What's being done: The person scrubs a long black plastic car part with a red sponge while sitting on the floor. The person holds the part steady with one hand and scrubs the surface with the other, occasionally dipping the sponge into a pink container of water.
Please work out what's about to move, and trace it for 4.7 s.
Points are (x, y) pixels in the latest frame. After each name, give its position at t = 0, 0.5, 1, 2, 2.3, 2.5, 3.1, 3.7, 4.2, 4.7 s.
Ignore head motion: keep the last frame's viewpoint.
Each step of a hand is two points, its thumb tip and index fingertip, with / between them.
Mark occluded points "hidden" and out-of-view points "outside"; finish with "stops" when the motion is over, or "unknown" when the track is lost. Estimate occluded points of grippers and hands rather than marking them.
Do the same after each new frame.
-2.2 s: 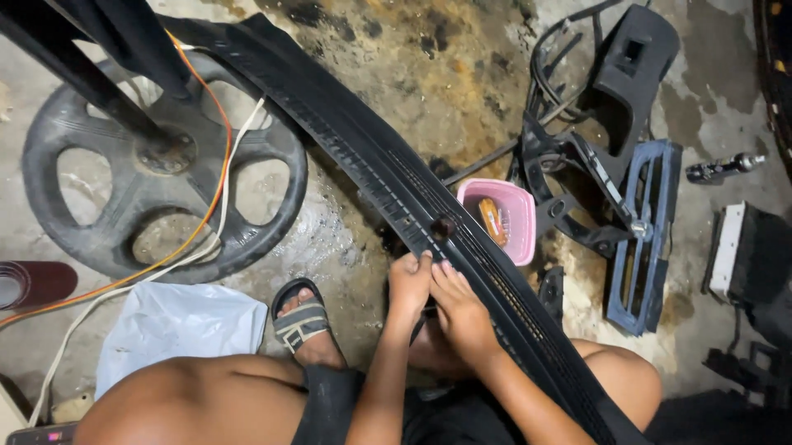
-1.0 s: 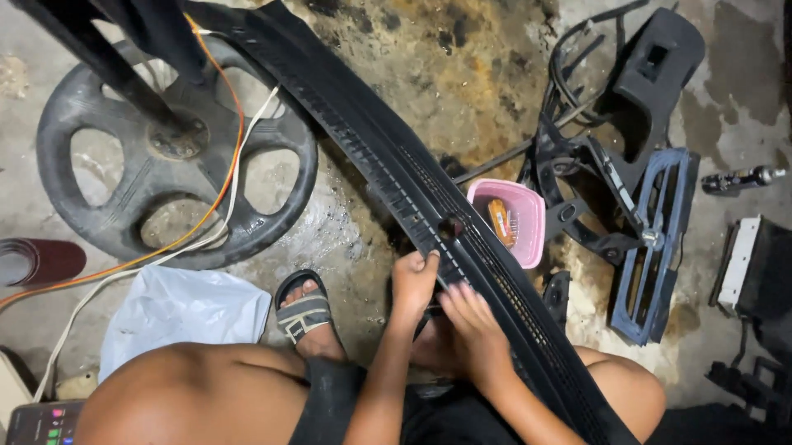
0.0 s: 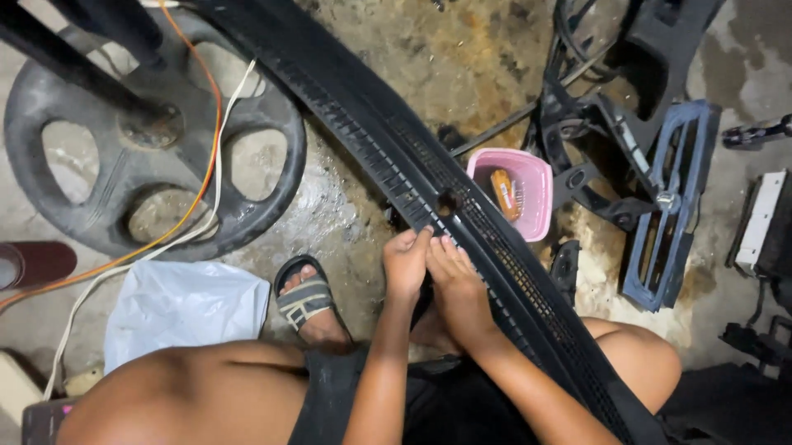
right hand: (436, 275)/(426, 248) (450, 306)/(433, 279) (474, 335)/(456, 304) (443, 288)/(428, 262) (480, 341)/(465, 315) (433, 285)/(423, 257) (454, 300)/(436, 279) (483, 349)/(468, 321) (476, 342)/(458, 312) (536, 187)/(528, 183)

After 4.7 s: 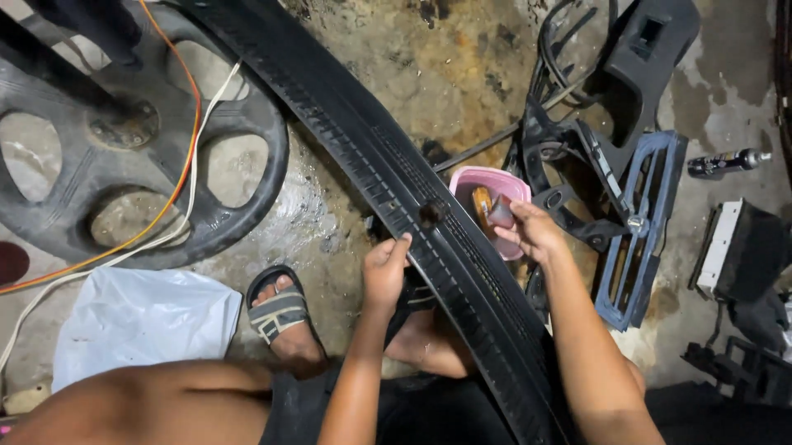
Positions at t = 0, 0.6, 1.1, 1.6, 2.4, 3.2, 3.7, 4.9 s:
left hand: (405, 240)/(411, 248) (408, 240)/(414, 262) (399, 229)/(418, 237) (411, 243)/(400, 263) (407, 246)/(394, 271) (409, 249)/(401, 273) (422, 267)/(419, 246) (401, 244)/(366, 219)
right hand: (513, 207)/(506, 202) (463, 228)/(463, 227) (437, 268)/(417, 259) (482, 381)/(458, 357) (466, 371)/(448, 349) (430, 306)/(413, 287) (471, 368)/(458, 349) (467, 369)/(458, 351)

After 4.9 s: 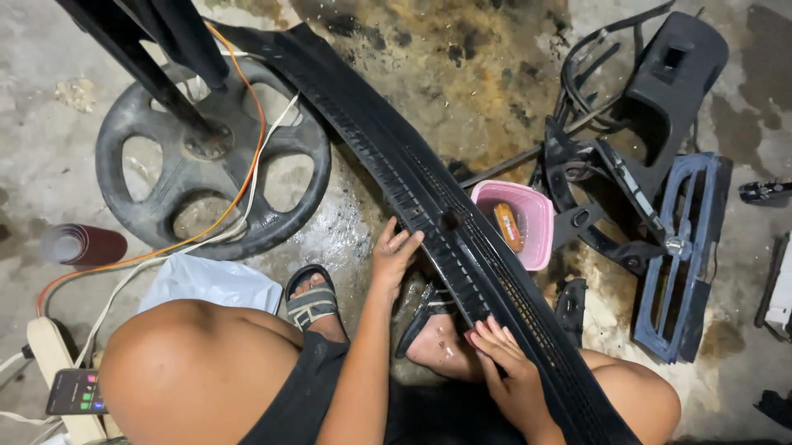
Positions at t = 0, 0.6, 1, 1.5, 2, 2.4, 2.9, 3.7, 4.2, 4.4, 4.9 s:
left hand: (421, 235)/(393, 219) (442, 263)/(431, 236) (428, 238)/(399, 219) (406, 229)/(397, 215) (418, 219)/(409, 210) (407, 223)/(403, 214) (400, 211)/(408, 203) (367, 208)/(383, 198) (357, 215)/(379, 202) (357, 220)/(380, 207) (351, 217)/(381, 202)
right hand: (479, 355)/(470, 335) (478, 353)/(471, 337) (488, 368)/(476, 348) (449, 290)/(427, 260) (465, 330)/(455, 308) (422, 255)/(407, 229) (470, 318)/(445, 291) (428, 260)/(410, 242) (450, 296)/(431, 276) (410, 227)/(398, 214) (434, 272)/(417, 253)

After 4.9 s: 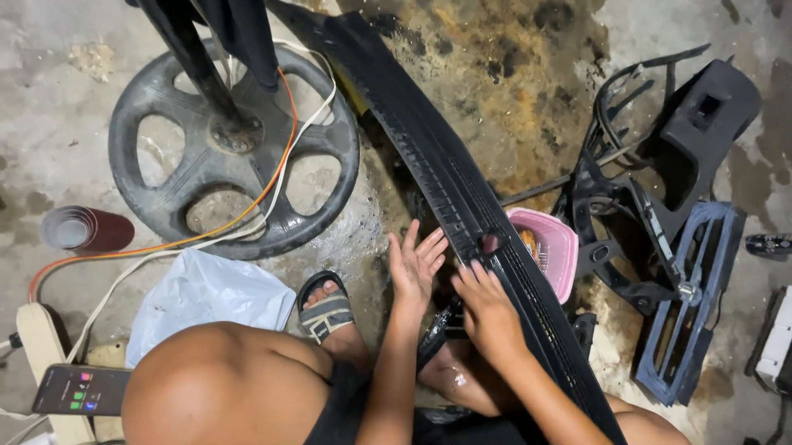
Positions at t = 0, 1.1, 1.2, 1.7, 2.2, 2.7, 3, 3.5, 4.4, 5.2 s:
long black plastic car cowl panel: (468, 213) (470, 214) (471, 213) (472, 212) (473, 205) (476, 205) (474, 207) (476, 205) (477, 200) (481, 199)
right hand: (465, 301)/(451, 280) (484, 327)/(468, 303) (485, 329)/(468, 305) (480, 324)/(465, 304) (455, 268)/(442, 250) (444, 240)/(435, 224) (480, 325)/(467, 302) (471, 288)/(456, 268) (457, 260)/(444, 242) (449, 238)/(438, 221)

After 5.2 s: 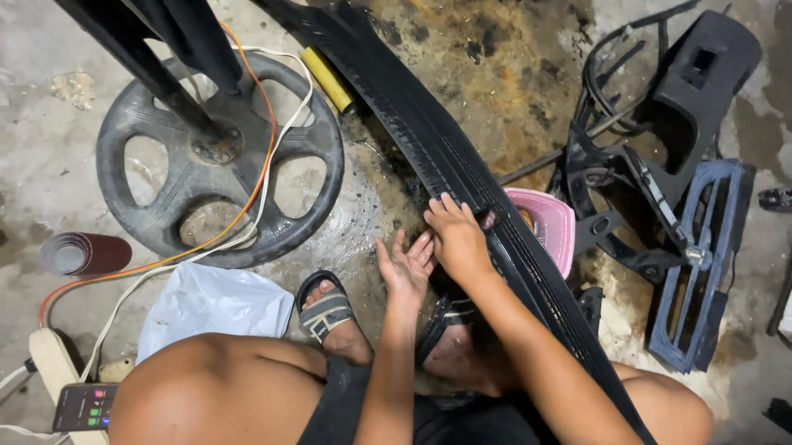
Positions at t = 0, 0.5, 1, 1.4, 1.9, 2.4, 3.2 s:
left hand: (373, 238)/(399, 231) (372, 239)/(400, 232) (457, 239)/(435, 224) (476, 270)/(439, 235) (470, 254)/(431, 224) (469, 236)/(473, 236) (467, 252)/(447, 227)
right hand: (437, 231)/(425, 216) (454, 269)/(441, 239) (506, 346)/(490, 327) (501, 357)/(489, 335) (505, 350)/(492, 332) (534, 333)/(523, 314) (527, 237)/(523, 227)

